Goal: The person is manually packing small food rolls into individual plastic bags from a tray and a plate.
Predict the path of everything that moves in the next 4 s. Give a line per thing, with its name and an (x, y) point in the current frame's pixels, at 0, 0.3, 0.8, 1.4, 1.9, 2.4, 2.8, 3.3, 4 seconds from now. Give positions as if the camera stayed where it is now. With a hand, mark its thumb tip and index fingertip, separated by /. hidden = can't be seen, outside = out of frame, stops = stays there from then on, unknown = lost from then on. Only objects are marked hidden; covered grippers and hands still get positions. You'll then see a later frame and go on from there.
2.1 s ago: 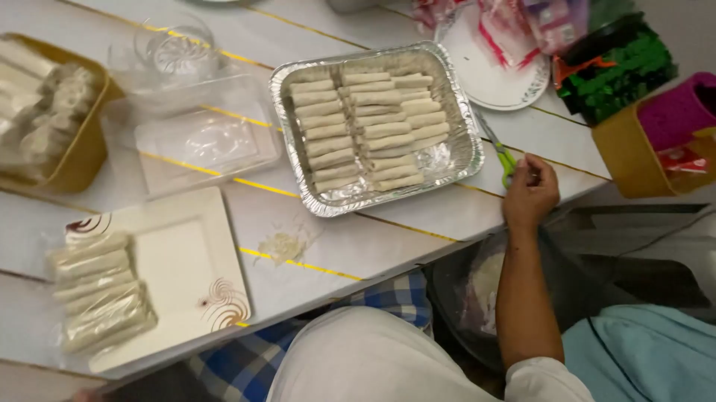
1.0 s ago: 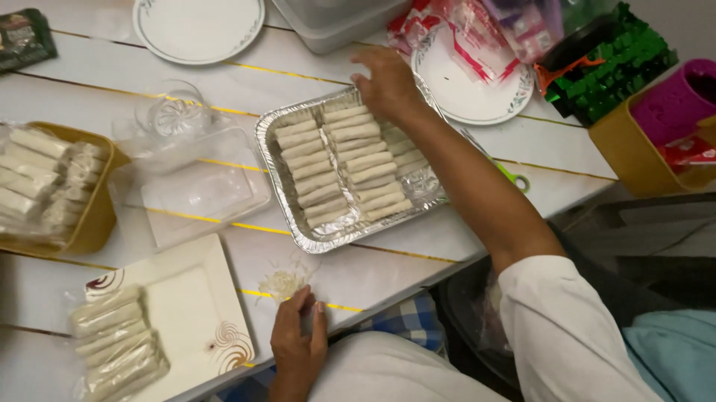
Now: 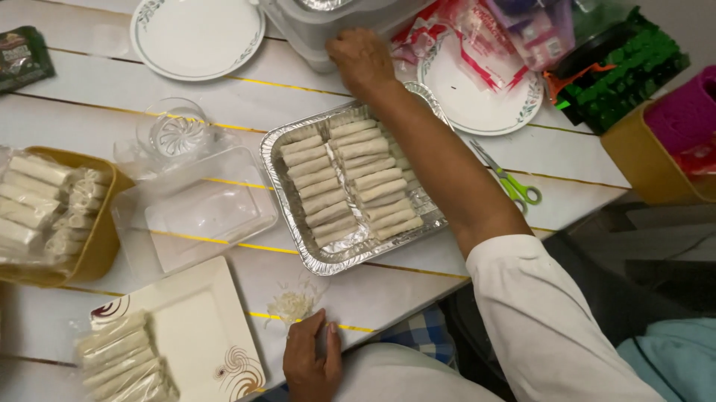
small clear plastic bag: hidden hidden hidden hidden (335, 11) (334, 17) (334, 13) outside (354, 331)
left hand: (330, 327)/(322, 313) (331, 329)/(323, 316) (332, 332)/(324, 319) (333, 326)/(324, 314) (333, 321)/(324, 308) (334, 322)/(326, 310) (335, 323)/(330, 310) (336, 324)/(329, 314) (363, 348)/(333, 297)
right hand: (347, 57)/(347, 60) (345, 68)/(345, 68) (336, 89)/(342, 96) (351, 94)/(362, 96) (337, 18)/outside (345, 24)/(349, 11) outside/(355, 7) outside (327, 299)/(324, 304)

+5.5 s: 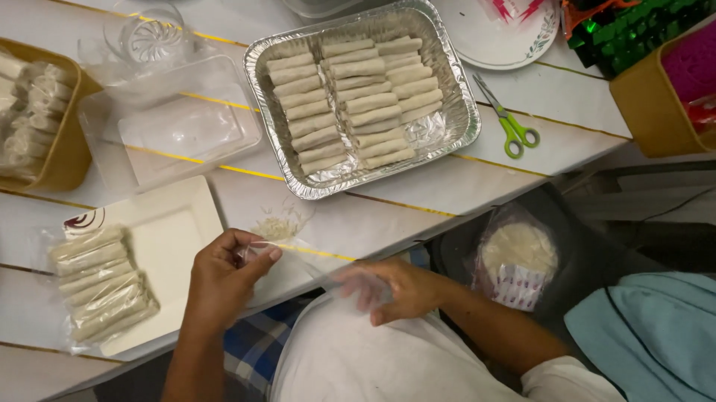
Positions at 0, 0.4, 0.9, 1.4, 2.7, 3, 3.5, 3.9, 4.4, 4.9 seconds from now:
small clear plastic bag: (313, 271) (317, 273) (308, 236) (306, 233) (306, 239) (306, 251) (339, 271) (346, 274) (358, 285) (355, 282)
left hand: (276, 251)/(265, 248) (265, 255)/(259, 257) (234, 234)/(234, 235) (230, 232)/(233, 242) (237, 243)/(228, 240) (232, 249)/(227, 245) (350, 265)/(336, 237) (332, 258)/(336, 263) (351, 270)/(350, 274) (341, 264)/(339, 282)
right hand: (375, 316)/(339, 280) (379, 281)/(373, 284) (386, 226)/(379, 222) (377, 206)/(378, 217) (380, 203)/(375, 210) (374, 213)/(370, 213) (335, 240)/(336, 251) (349, 248)/(340, 244) (346, 257)/(351, 262) (348, 250)/(367, 263)

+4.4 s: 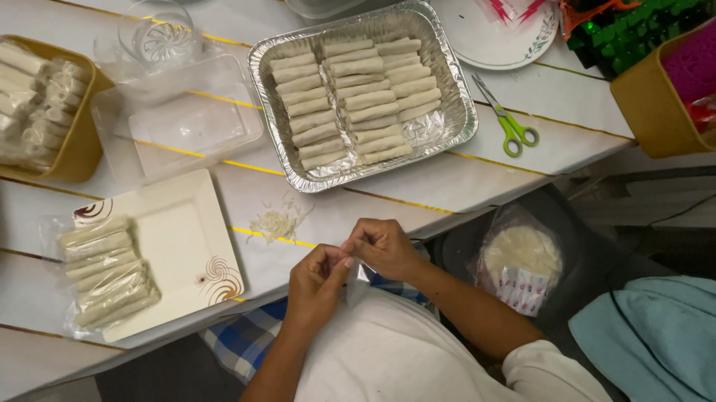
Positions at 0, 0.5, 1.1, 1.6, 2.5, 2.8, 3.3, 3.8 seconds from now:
small clear plastic bag: (355, 275) (352, 271) (343, 269) (347, 269) (338, 264) (339, 263) (334, 263) (331, 267)
left hand: (349, 259)/(347, 263) (338, 252)/(336, 270) (338, 252)/(337, 246) (334, 253)/(340, 278) (324, 245)/(329, 262) (322, 246)/(329, 266) (319, 245)/(320, 256) (319, 245)/(321, 274)
right hand: (344, 245)/(349, 252) (345, 238)/(364, 253) (341, 241)/(337, 244) (344, 241)/(350, 256) (339, 251)/(336, 252) (339, 242)/(343, 258) (336, 251)/(333, 251) (328, 259)/(332, 260)

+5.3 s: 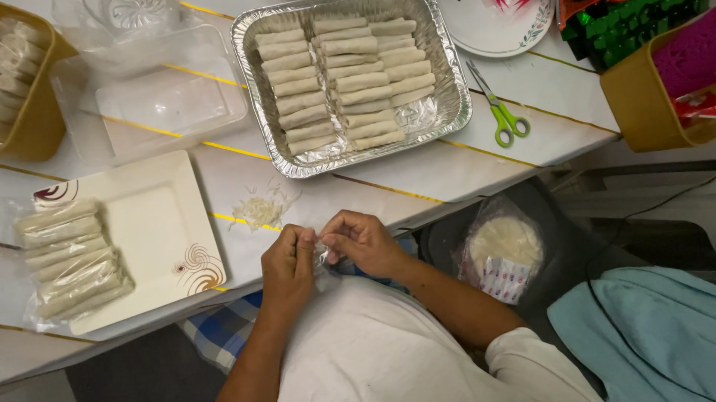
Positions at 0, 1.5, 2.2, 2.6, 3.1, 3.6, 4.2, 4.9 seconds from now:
left hand: (305, 229)/(312, 249) (308, 230)/(312, 239) (299, 228)/(305, 252) (292, 227)/(297, 230) (319, 238)/(312, 231) (306, 227)/(308, 230) (302, 225)/(310, 246) (295, 224)/(302, 232)
right hand: (323, 237)/(323, 241) (322, 227)/(321, 235) (321, 230)/(321, 234) (315, 231)/(312, 228) (318, 233)/(323, 235) (321, 221)/(320, 225) (319, 224)/(318, 229) (316, 230)/(320, 223)

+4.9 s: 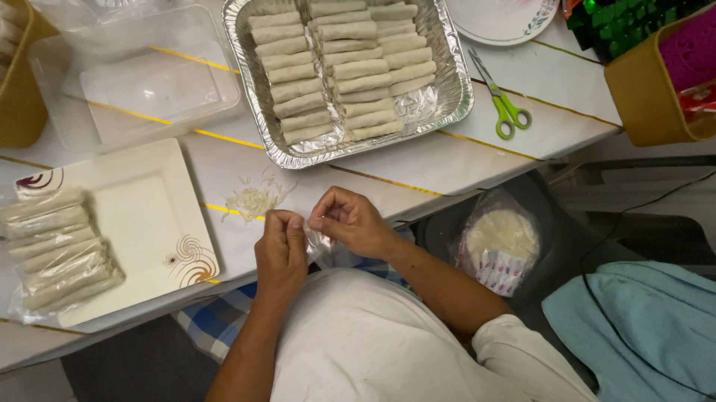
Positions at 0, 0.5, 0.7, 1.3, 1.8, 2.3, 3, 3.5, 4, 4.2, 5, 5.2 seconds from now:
left hand: (292, 217)/(299, 225) (299, 217)/(302, 236) (297, 217)/(299, 224) (301, 219)/(305, 242) (297, 217)/(297, 220) (292, 218)/(299, 208) (295, 221)/(300, 244) (297, 220)/(302, 217) (310, 229)/(305, 225) (302, 224)/(304, 228) (280, 217)/(286, 233) (285, 221)/(289, 224)
right hand: (313, 223)/(317, 216) (315, 216)/(318, 221) (311, 226)/(321, 231) (313, 221)/(322, 231) (311, 227)/(309, 220) (309, 231)/(310, 222) (311, 223)/(317, 238) (314, 215)/(317, 224) (313, 225)/(316, 220) (311, 231)/(308, 218) (292, 219)/(289, 216) (302, 209)/(301, 216)

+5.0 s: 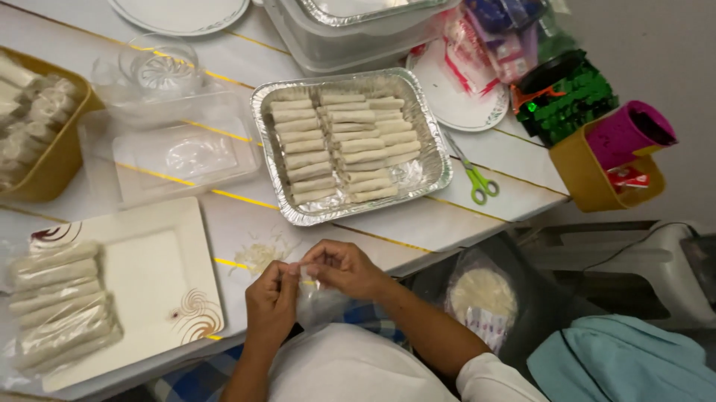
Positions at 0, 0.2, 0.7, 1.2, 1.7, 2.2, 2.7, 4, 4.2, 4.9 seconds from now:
left hand: (295, 268)/(298, 284) (299, 271)/(301, 274) (289, 264)/(289, 262) (287, 260)/(294, 278) (297, 268)/(301, 281) (302, 271)/(301, 288) (290, 264)/(294, 268) (312, 278)/(300, 279) (308, 271)/(304, 280) (306, 269)/(303, 284)
right hand: (308, 268)/(303, 267) (315, 260)/(313, 267) (308, 275)/(311, 271) (309, 271)/(317, 274) (311, 265)/(313, 275) (310, 280)/(307, 272) (314, 272)/(312, 269) (313, 268)/(318, 281) (314, 271)/(317, 279) (317, 272)/(314, 270)

